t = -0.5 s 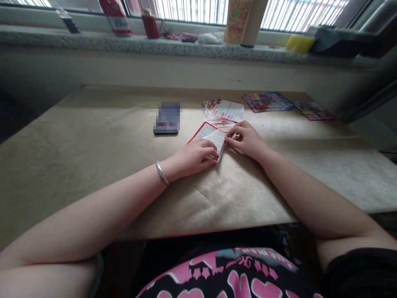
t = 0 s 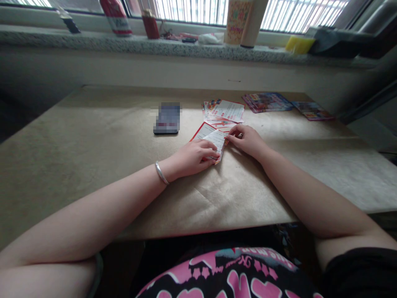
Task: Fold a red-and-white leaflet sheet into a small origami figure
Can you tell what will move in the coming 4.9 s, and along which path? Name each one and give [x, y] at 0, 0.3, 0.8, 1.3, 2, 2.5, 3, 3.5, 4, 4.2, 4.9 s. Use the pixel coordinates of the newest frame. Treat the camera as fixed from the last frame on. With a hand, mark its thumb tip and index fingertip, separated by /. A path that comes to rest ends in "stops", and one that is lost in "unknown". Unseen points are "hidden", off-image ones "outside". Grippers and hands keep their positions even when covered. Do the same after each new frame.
red-and-white leaflet sheet: [211, 139] [211, 140] [212, 140] [212, 140] [214, 143] [214, 144] [214, 144] [213, 147] [215, 145] [213, 143] [214, 135]
left hand: [216, 161]/[219, 160] [216, 163]/[224, 158] [217, 163]/[224, 157] [217, 162]/[222, 158] [216, 163]/[220, 130] [216, 164]/[220, 128] [216, 160]/[222, 127] [209, 153]/[219, 134] [210, 153]/[212, 150] [207, 152]/[205, 154] [210, 148]/[208, 147]
right hand: [226, 137]/[229, 138] [227, 136]/[230, 136] [226, 134]/[228, 125] [225, 133]/[233, 137] [224, 142]/[228, 141] [223, 144]/[218, 139] [223, 143]/[218, 143] [222, 147]/[216, 146] [224, 145]/[225, 146] [226, 146]/[226, 147] [220, 148]/[214, 141]

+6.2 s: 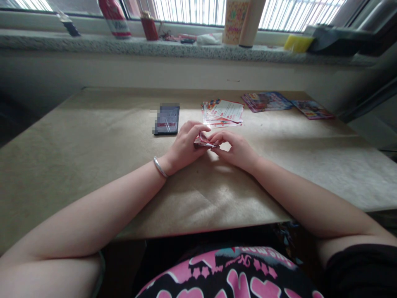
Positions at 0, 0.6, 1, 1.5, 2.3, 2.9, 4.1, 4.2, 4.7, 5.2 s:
red-and-white leaflet sheet: [205, 142] [208, 138] [208, 140] [209, 139] [209, 136] [212, 135] [212, 136] [212, 136] [212, 132] [213, 137]
left hand: [211, 145]/[209, 132] [205, 139]/[210, 140] [202, 140]/[212, 140] [213, 145]/[214, 139] [211, 141]/[210, 141] [210, 139]/[208, 139] [208, 139]/[206, 140] [208, 138]/[205, 140] [210, 141]/[207, 143] [210, 142]/[206, 145]
right hand: [212, 149]/[212, 147] [215, 142]/[217, 141] [217, 142]/[215, 145] [217, 142]/[215, 143] [215, 141]/[215, 141] [218, 138]/[218, 138] [218, 137]/[218, 138] [219, 136]/[219, 136] [215, 140]/[216, 142] [216, 141]/[213, 143]

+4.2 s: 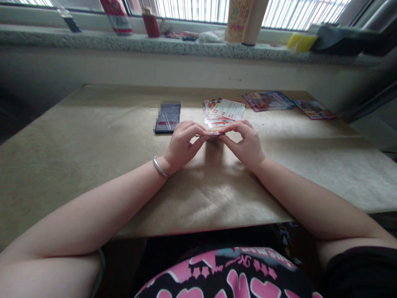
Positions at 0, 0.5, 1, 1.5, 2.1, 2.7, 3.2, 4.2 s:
red-and-white leaflet sheet: [214, 134] [215, 131] [214, 135] [213, 138] [215, 135] [217, 133] [214, 125] [218, 129]
left hand: [210, 136]/[207, 138] [211, 140]/[209, 141] [212, 140]/[207, 144] [213, 142]/[205, 146] [211, 140]/[203, 145] [209, 139]/[203, 143] [209, 137]/[207, 138] [206, 142]/[209, 144]
right hand: [221, 135]/[221, 135] [217, 138]/[218, 141] [218, 140]/[215, 142] [220, 141]/[217, 143] [225, 138]/[222, 140] [232, 133]/[229, 132] [229, 128]/[229, 125] [229, 131]/[228, 123]

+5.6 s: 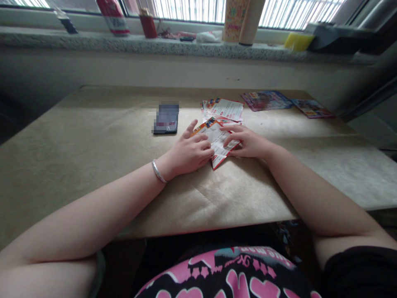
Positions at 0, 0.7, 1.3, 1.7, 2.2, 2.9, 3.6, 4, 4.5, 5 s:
left hand: [211, 155]/[213, 156] [216, 159]/[216, 152] [218, 161]/[221, 153] [218, 162]/[217, 159] [218, 162]/[214, 159] [218, 160]/[215, 158] [219, 160]/[215, 159] [219, 161]/[217, 160] [219, 160]/[218, 159] [217, 159]/[215, 158]
right hand: [228, 153]/[225, 149] [229, 152]/[226, 151] [228, 149]/[225, 151] [230, 153]/[229, 154] [224, 148]/[225, 149] [226, 138]/[229, 137] [228, 140]/[232, 142] [225, 139]/[232, 139] [224, 137]/[227, 133] [223, 134]/[226, 141]

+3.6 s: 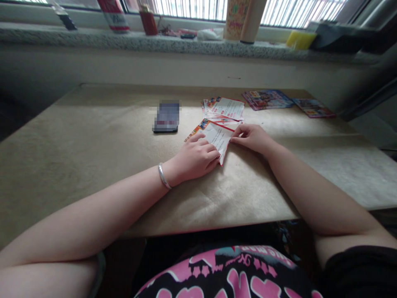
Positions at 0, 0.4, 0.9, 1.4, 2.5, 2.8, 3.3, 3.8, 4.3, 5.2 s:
left hand: [220, 159]/[216, 158] [221, 160]/[218, 159] [220, 160]/[219, 158] [218, 159]/[217, 157] [212, 156]/[215, 154] [217, 159]/[220, 127] [216, 160]/[218, 123] [218, 162]/[219, 122] [216, 158]/[220, 121] [213, 153]/[217, 119]
right hand: [230, 140]/[234, 141] [227, 138]/[233, 138] [225, 136]/[228, 132] [225, 133]/[227, 140] [221, 144]/[220, 139] [219, 144]/[221, 142] [221, 136]/[224, 138] [220, 135]/[229, 139] [219, 140]/[219, 141] [221, 138]/[218, 138]

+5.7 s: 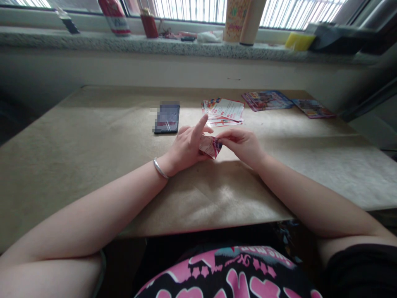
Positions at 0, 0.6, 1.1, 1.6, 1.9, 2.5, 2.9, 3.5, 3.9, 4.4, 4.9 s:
red-and-white leaflet sheet: [210, 146] [207, 144] [206, 144] [204, 139] [205, 140] [205, 139] [212, 138] [208, 138] [213, 138] [215, 133] [214, 135]
left hand: [214, 154]/[206, 113] [214, 152]/[214, 117] [214, 158]/[213, 122] [215, 152]/[209, 127] [218, 153]/[209, 134] [210, 142]/[214, 133] [213, 141]/[217, 136] [214, 138]/[214, 136] [216, 141]/[217, 138] [220, 137]/[217, 136] [214, 138]/[215, 136]
right hand: [217, 140]/[214, 140] [219, 140]/[215, 139] [215, 143]/[214, 139] [213, 143]/[212, 136] [212, 144]/[209, 136] [213, 142]/[207, 140] [212, 141]/[211, 134] [216, 139]/[215, 137] [215, 141]/[218, 139] [219, 134]/[221, 136] [220, 136]/[220, 133]

